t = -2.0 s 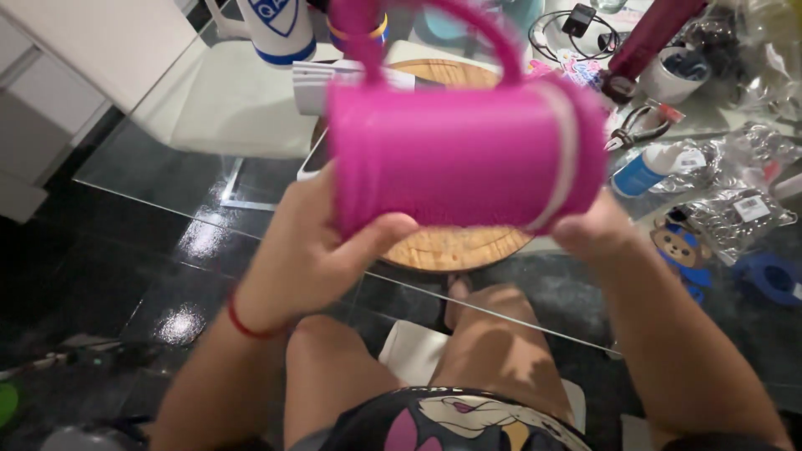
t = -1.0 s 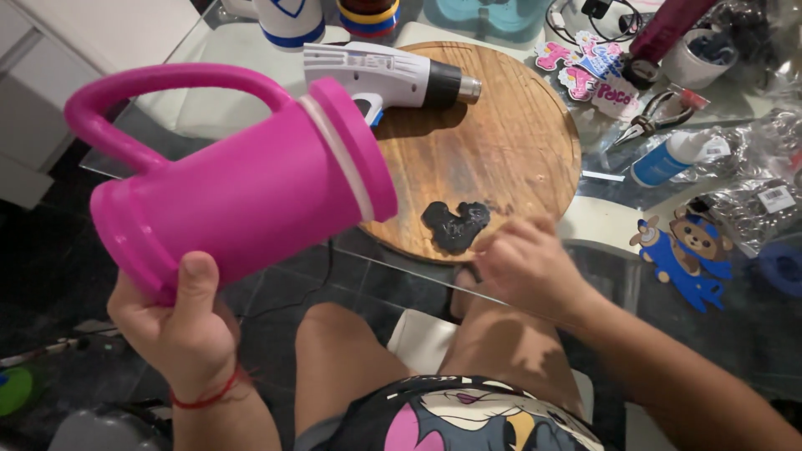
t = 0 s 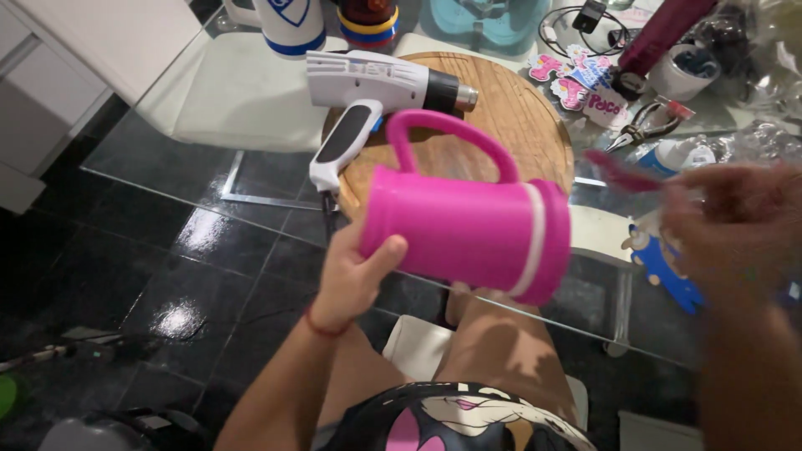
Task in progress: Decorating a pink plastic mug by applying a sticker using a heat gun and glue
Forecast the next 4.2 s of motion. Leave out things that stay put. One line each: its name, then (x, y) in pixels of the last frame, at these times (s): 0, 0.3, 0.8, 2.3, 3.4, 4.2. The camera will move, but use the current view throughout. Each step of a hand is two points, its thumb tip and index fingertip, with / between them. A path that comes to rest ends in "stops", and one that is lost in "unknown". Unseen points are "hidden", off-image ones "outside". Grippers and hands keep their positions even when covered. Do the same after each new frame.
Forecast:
pink plastic mug with white stripe: (466, 233) (507, 225) (518, 234) (508, 230) (514, 227) (521, 225)
pink dinosaur sticker with daisies: (633, 177) (603, 220) (514, 221) (517, 225) (525, 229) (540, 224)
left hand: (400, 238)/(402, 213) (447, 217)/(461, 210) (458, 232)/(435, 192) (451, 240)/(485, 210) (515, 233)/(520, 185) (565, 251)/(545, 168)
right hand: (673, 178)/(689, 187) (666, 201)/(697, 187) (559, 201)/(606, 186) (539, 227)/(540, 194) (517, 266)/(524, 199) (541, 272)/(541, 205)

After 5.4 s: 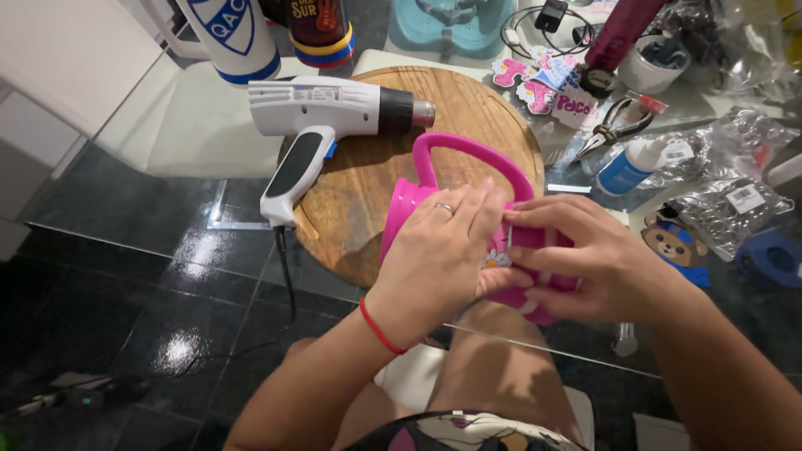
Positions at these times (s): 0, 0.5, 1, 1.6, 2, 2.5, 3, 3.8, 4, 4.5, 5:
pink dinosaur sticker with daisies: (497, 242) (493, 237) (490, 240) (481, 234) stops
left hand: (525, 284)/(501, 191) (508, 274)/(499, 196) (501, 278)/(492, 197) (494, 279)/(461, 183) (457, 235)/(463, 197) (459, 235)/(458, 206) (459, 233)/(458, 204) (454, 233)/(458, 198) (452, 234)/(455, 199) (453, 235)/(452, 202) (452, 232)/(449, 213)
right hand: (521, 292)/(514, 260) (522, 307)/(504, 253) (515, 308)/(500, 251) (495, 268)/(501, 234) (497, 270)/(502, 233) (496, 270)/(494, 221) (469, 282)/(473, 197) (464, 281)/(463, 193) stops

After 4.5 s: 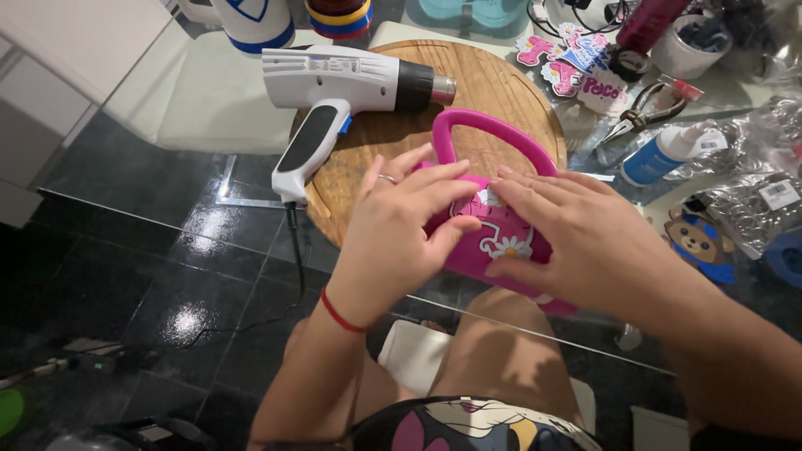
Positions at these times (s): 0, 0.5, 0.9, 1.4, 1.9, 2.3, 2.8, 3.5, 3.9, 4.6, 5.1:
pink plastic mug with white stripe: (500, 232) (501, 233) (500, 235) (500, 232) (501, 235) (503, 233) (477, 225) stops
pink dinosaur sticker with daisies: (500, 222) (502, 225) (502, 230) (500, 227) (503, 228) (505, 225) (477, 225) (477, 228) (482, 227) (476, 225) (475, 225)
left hand: (478, 223)/(478, 189) (477, 220)/(474, 200) (481, 217)/(479, 209) (481, 206)/(473, 204) (480, 224)/(474, 205) (481, 223)/(476, 202) (458, 226)/(468, 198) (452, 230)/(462, 204) (463, 230)/(470, 205) (449, 227)/(461, 196) (450, 225)/(460, 194)
right hand: (484, 273)/(488, 180) (486, 275)/(489, 183) (485, 277)/(488, 183) (486, 275)/(490, 183) (487, 277)/(487, 186) (488, 278)/(489, 182) (473, 275)/(495, 188) (475, 279)/(498, 189) (476, 282)/(498, 191) (476, 279)/(507, 188) (475, 277)/(509, 189)

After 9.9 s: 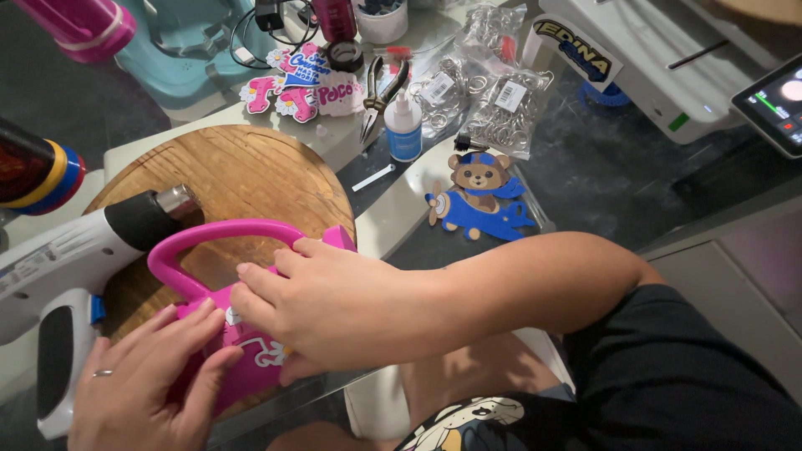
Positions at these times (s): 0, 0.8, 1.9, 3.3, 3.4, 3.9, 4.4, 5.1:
pink plastic mug with white stripe: (257, 336) (273, 333) (299, 319) (282, 205) (292, 172) (340, 106) (339, 116) (325, 138)
pink dinosaur sticker with daisies: (251, 337) (264, 328) (275, 313) (296, 213) (312, 195) (355, 132) (359, 143) (346, 164)
left hand: (232, 350)/(220, 315) (242, 351)/(226, 317) (232, 382)/(115, 331) (138, 256)/(103, 183) (138, 285)/(146, 211) (254, 317)/(276, 311) (293, 286)/(289, 306) (292, 288)/(293, 297)
right hand: (288, 382)/(252, 292) (302, 382)/(238, 290) (355, 352)/(285, 272) (381, 90)/(376, 150) (406, 78)/(393, 138) (471, 41)/(447, 94) (469, 37)/(452, 101) (445, 51)/(435, 117)

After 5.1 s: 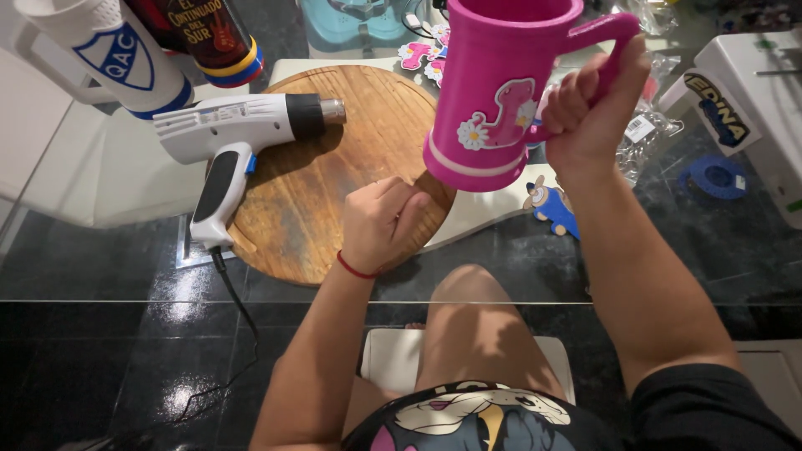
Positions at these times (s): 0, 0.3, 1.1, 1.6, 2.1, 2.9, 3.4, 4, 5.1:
pink plastic mug with white stripe: (496, 90) (495, 90) (433, 206) (429, 209) (428, 206) (503, 212) (361, 61) outside outside
pink dinosaur sticker with daisies: (501, 116) (503, 116) hidden hidden hidden (551, 206) (367, 63) outside hidden
left hand: (423, 193)/(412, 205) (424, 195)/(408, 208) (495, 220)/(477, 202) (464, 188)/(468, 191) (465, 188)/(471, 193) (421, 231)/(422, 155) unknown
right hand: (635, 48)/(591, 104) (638, 49)/(592, 104) (478, 106)/(468, 137) (475, 117)/(458, 141) (473, 117)/(455, 144) (490, 71)/(494, 137) (511, 103)/(492, 121) (470, 186)/(470, 195) (475, 172)/(473, 183)

